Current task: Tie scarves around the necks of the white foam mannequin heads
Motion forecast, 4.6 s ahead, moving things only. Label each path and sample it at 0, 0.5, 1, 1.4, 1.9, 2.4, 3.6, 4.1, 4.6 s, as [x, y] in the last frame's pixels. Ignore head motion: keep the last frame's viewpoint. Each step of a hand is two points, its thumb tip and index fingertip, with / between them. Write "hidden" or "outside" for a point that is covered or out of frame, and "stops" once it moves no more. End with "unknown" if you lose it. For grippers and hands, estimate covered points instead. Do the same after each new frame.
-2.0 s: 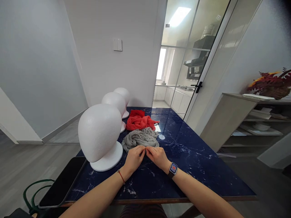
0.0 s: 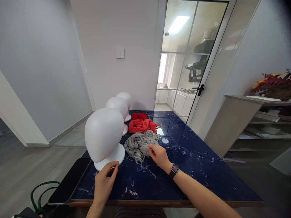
white foam mannequin head: [105, 137] [105, 137] [107, 137] [128, 125] [139, 123] [142, 126] [147, 125] stops
gray scarf: [140, 145] [140, 145] [144, 141] [163, 134] [178, 132] [181, 137] [174, 136] [173, 137] [172, 139]
left hand: [118, 166]/[119, 164] [110, 155]/[99, 147] [116, 156]/[108, 149] [137, 146]/[129, 137] [144, 142]/[135, 132] [147, 143]/[138, 134] [150, 142]/[140, 131] [148, 143]/[139, 134] [162, 165]/[158, 147]
right hand: [150, 149]/[147, 147] [140, 156]/[141, 138] [140, 153]/[137, 147] [168, 132]/[166, 129] [186, 134]/[189, 130] [164, 140]/[161, 136] [172, 130]/[172, 131] [172, 130]/[169, 133] [160, 160]/[156, 156]

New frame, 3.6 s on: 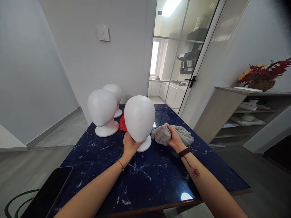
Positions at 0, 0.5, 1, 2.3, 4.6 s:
gray scarf: [170, 135] [170, 136] [171, 143] [179, 154] [168, 121]
left hand: [143, 140]/[132, 129] [141, 142]/[130, 132] [157, 166]/[153, 146] [141, 170]/[145, 170] unknown
right hand: [167, 125]/[166, 126] [166, 126]/[163, 128] [155, 162]/[150, 157] [198, 137]/[196, 139] [166, 91]/[165, 91]

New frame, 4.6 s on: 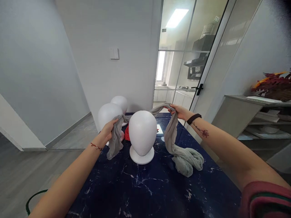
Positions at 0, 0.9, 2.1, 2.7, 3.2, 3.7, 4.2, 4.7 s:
gray scarf: [171, 134] [169, 163] [163, 168] [165, 167] [164, 168] [166, 167] [160, 174] [172, 141]
right hand: [169, 106]/[167, 105] [162, 154]/[159, 151] [142, 176]/[143, 170] [139, 181]/[138, 166] [140, 179]/[139, 165] [145, 180]/[146, 164] [201, 200]/[191, 188] [194, 104]/[190, 109]

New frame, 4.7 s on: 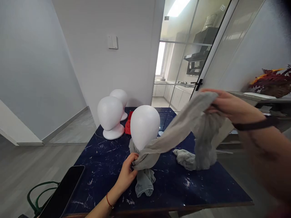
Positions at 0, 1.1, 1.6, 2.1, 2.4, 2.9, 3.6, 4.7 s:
gray scarf: [175, 133] [152, 151] [155, 150] [157, 149] [158, 149] [157, 163] [149, 176] [162, 158]
left hand: [141, 165]/[140, 165] [129, 142]/[131, 144] [131, 147]/[133, 140] [133, 145]/[134, 140] [135, 147]/[134, 140] [135, 148]/[134, 141] [135, 148]/[134, 140] [131, 162]/[138, 158]
right hand: [199, 96]/[195, 102] [164, 116]/[163, 119] [171, 131]/[170, 134] [182, 129]/[179, 132] [187, 135]/[185, 136] [151, 172]/[159, 186] outside/[126, 209] [199, 160]/[189, 151]

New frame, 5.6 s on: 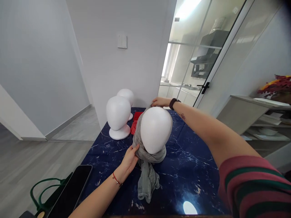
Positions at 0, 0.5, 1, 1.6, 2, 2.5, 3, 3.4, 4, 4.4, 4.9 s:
gray scarf: [148, 159] [151, 160] [152, 166] [157, 172] [156, 171] [155, 166] [154, 170] [153, 167] [154, 166] [153, 167] [153, 164]
left hand: [141, 144]/[141, 143] [143, 152]/[142, 148] [146, 155]/[143, 148] [150, 155]/[145, 148] [147, 179]/[144, 170] unknown
right hand: [151, 107]/[152, 107] [170, 134]/[175, 136] [158, 152]/[157, 149] [155, 179]/[153, 180] [156, 189]/[151, 183] [159, 185]/[158, 176] [153, 169]/[146, 171] [157, 168]/[152, 170] [155, 190]/[150, 168] [153, 188]/[152, 162] [163, 170]/[161, 164]

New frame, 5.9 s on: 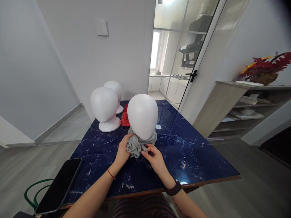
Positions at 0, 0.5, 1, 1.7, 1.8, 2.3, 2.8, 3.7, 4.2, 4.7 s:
white foam mannequin head: [143, 119] [143, 119] [143, 119] [143, 119] [143, 119] [143, 119] [143, 120] [173, 111] [173, 97] [171, 97]
gray scarf: [139, 145] [138, 143] [140, 142] [143, 152] [142, 151] [144, 152] [145, 152] [166, 138] [170, 119] [169, 118]
left hand: [134, 145]/[136, 138] [127, 138]/[130, 136] [125, 132]/[127, 128] [134, 148]/[132, 149] [136, 149]/[133, 148] [126, 148]/[123, 144] [135, 152]/[130, 129] unknown
right hand: [143, 152]/[147, 156] [150, 148]/[151, 146] [155, 154]/[151, 153] [145, 153]/[147, 151] [143, 155]/[145, 150] [149, 149]/[150, 148] [154, 148]/[152, 127] [170, 134]/[174, 121] [172, 117]/[174, 106] unknown

